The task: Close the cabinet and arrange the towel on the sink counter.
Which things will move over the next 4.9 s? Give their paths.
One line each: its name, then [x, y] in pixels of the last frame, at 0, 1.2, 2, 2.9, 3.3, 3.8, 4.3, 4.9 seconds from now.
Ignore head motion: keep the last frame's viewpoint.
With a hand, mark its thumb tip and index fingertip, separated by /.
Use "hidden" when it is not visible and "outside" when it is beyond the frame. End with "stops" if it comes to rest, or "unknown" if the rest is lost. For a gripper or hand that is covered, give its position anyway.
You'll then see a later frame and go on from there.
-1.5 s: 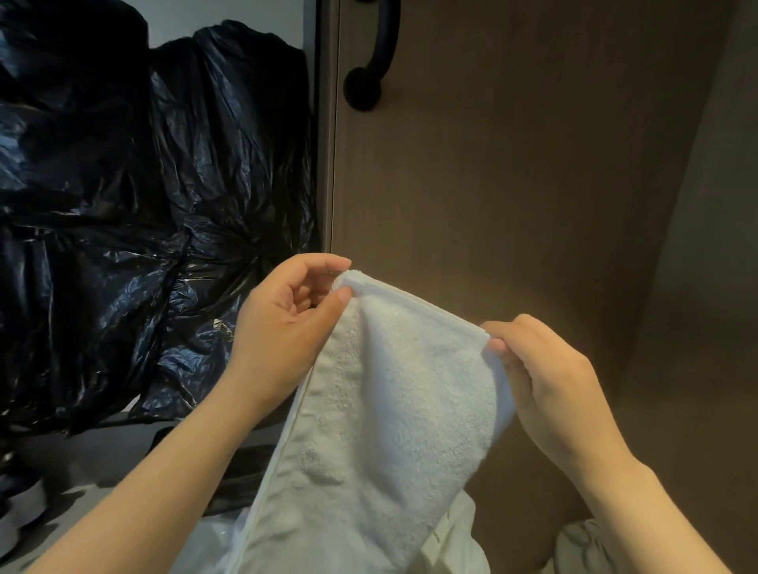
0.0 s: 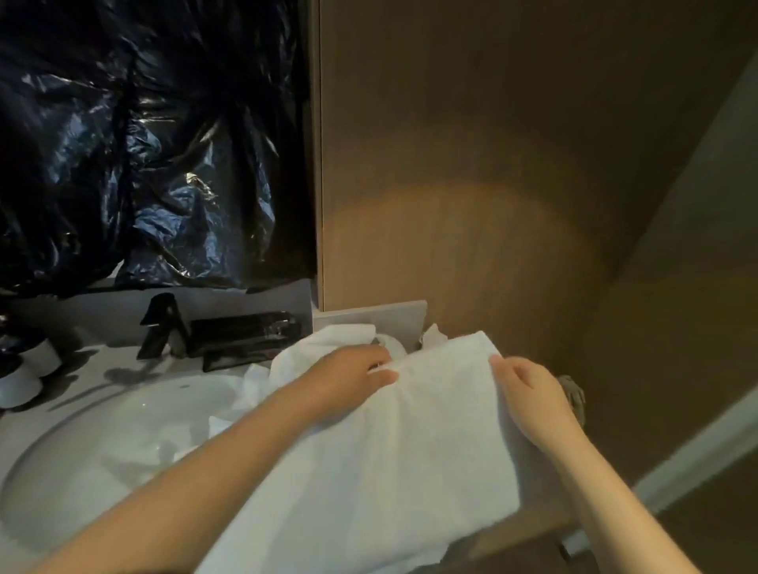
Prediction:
white hand towel: [379, 467] [351, 493] [333, 494] [316, 480] [326, 486] [337, 493] [327, 494] [335, 491]
left hand: [399, 370]/[391, 385] [251, 477]/[237, 466] [229, 461]/[232, 457] [245, 434]/[249, 432] [252, 501]/[248, 490] [252, 500]/[247, 507] [235, 472]/[235, 489] [261, 442]/[249, 453]
right hand: [495, 354]/[494, 392] [348, 441]/[336, 427] [278, 447]/[275, 456] [278, 416]/[282, 428] [266, 421]/[272, 420] [298, 422]/[325, 429] [312, 437]/[309, 431] [330, 449]/[317, 432]

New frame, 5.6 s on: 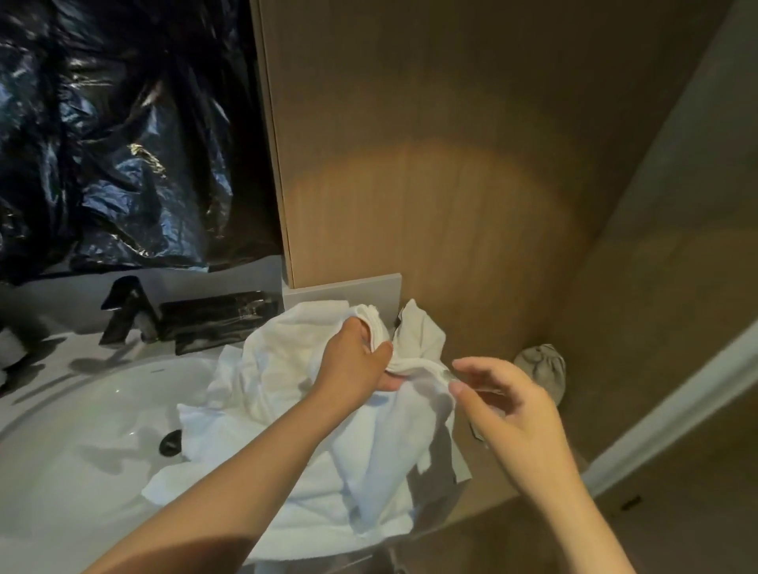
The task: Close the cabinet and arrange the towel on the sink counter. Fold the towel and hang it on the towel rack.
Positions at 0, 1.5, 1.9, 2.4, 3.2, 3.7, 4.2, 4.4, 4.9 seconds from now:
white hand towel: [385, 432] [446, 416] [694, 404] outside outside outside outside outside outside
left hand: [387, 339]/[378, 332] [439, 359]/[406, 342] [745, 289]/[697, 272] outside outside outside outside outside unknown
right hand: [454, 382]/[451, 366] [552, 384]/[566, 361] outside outside outside outside outside outside outside

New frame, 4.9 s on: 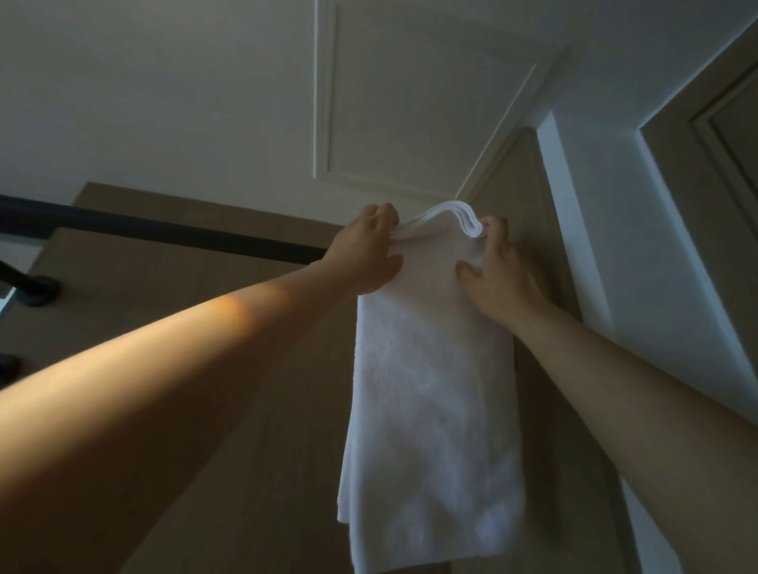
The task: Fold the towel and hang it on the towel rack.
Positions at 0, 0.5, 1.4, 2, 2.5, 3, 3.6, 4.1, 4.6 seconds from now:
white hand towel: [432, 396] [434, 404] [436, 395] [439, 359] [438, 347] [435, 346] [443, 337] [438, 328] [432, 326]
left hand: [401, 252]/[394, 222] [407, 242]/[396, 228] [396, 283]/[384, 306] [397, 244]/[374, 267] [394, 235]/[364, 252] [403, 258]/[362, 249] [403, 305]/[389, 320] [402, 328]/[389, 342] [396, 335]/[387, 349]
right hand: [459, 261]/[482, 226] [460, 260]/[460, 273] [478, 269]/[491, 251] [502, 267]/[517, 297] [493, 261]/[492, 276] [478, 312]/[499, 316] [490, 303]/[489, 306] [487, 296]/[492, 312] [476, 347]/[472, 370]

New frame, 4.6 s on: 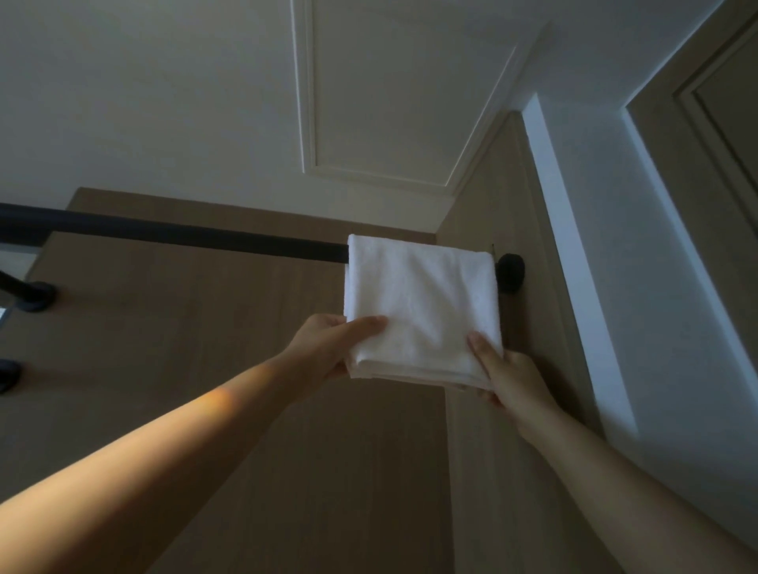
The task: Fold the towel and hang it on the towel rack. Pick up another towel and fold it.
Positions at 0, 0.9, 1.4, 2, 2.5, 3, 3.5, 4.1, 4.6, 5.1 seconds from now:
white hand towel: [422, 311] [417, 313] [412, 318] [415, 319] [442, 320] [435, 318] [441, 316] hidden hidden hidden
left hand: [386, 322]/[379, 337] [375, 270]/[363, 297] [378, 286]/[370, 305] [376, 287]/[370, 302] [403, 289]/[396, 304] [403, 305]/[398, 321] [418, 396]/[392, 423] outside unknown
right hand: [467, 331]/[466, 355] [467, 349]/[467, 395] [435, 261]/[441, 238] [410, 245]/[418, 255] [435, 248]/[441, 256] [443, 284]/[461, 246] [461, 418]/[462, 393] outside unknown

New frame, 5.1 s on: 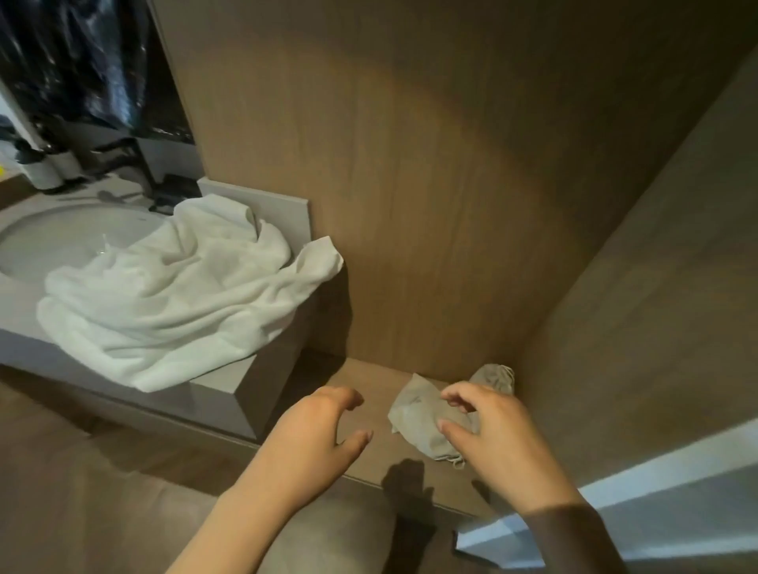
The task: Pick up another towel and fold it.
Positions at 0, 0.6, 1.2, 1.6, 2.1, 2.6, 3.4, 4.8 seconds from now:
white terry towel: [184, 296] [184, 296] [184, 296] [184, 296] [184, 296] [165, 291] [128, 227] [193, 293]
left hand: [375, 424]/[371, 388] [149, 385]/[156, 364] [105, 277]/[109, 267] [100, 266]/[110, 256] [87, 276]/[103, 267] [91, 251]/[86, 255] [37, 133]/[30, 136] [93, 236]/[77, 247]
right hand: [438, 417]/[434, 388] [217, 376]/[221, 349] [177, 264]/[182, 257] [161, 259]/[170, 250] [119, 284]/[138, 273] [126, 262]/[114, 260] [82, 99]/[86, 110] [171, 284]/[197, 299]

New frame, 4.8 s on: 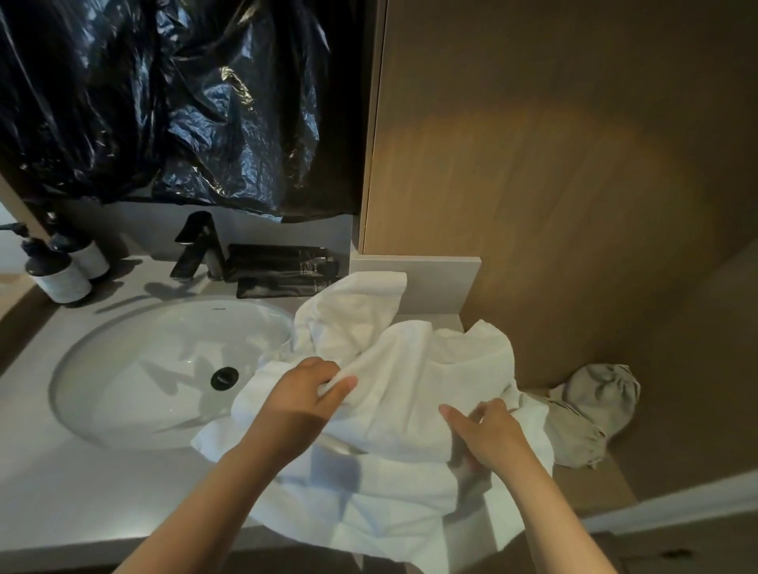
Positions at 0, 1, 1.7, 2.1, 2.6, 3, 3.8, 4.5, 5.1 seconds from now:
white terry towel: [403, 396] [402, 295] [421, 356] [404, 369] [384, 385] [389, 399] [376, 401] [362, 385] [396, 315]
left hand: [348, 377]/[327, 398] [326, 191]/[320, 231] [381, 335]/[366, 357] [374, 389]/[378, 358] [345, 404]/[335, 404] [339, 396]/[328, 381] [311, 360]/[322, 371] [336, 332]/[323, 331] [290, 164]/[284, 176]
right hand: [442, 405]/[473, 413] [500, 175]/[495, 169] [497, 294]/[489, 290] [432, 345]/[430, 347] [392, 366]/[399, 341] [464, 401]/[466, 390] [422, 384]/[420, 367] [393, 366]/[432, 390] [483, 181]/[493, 207]

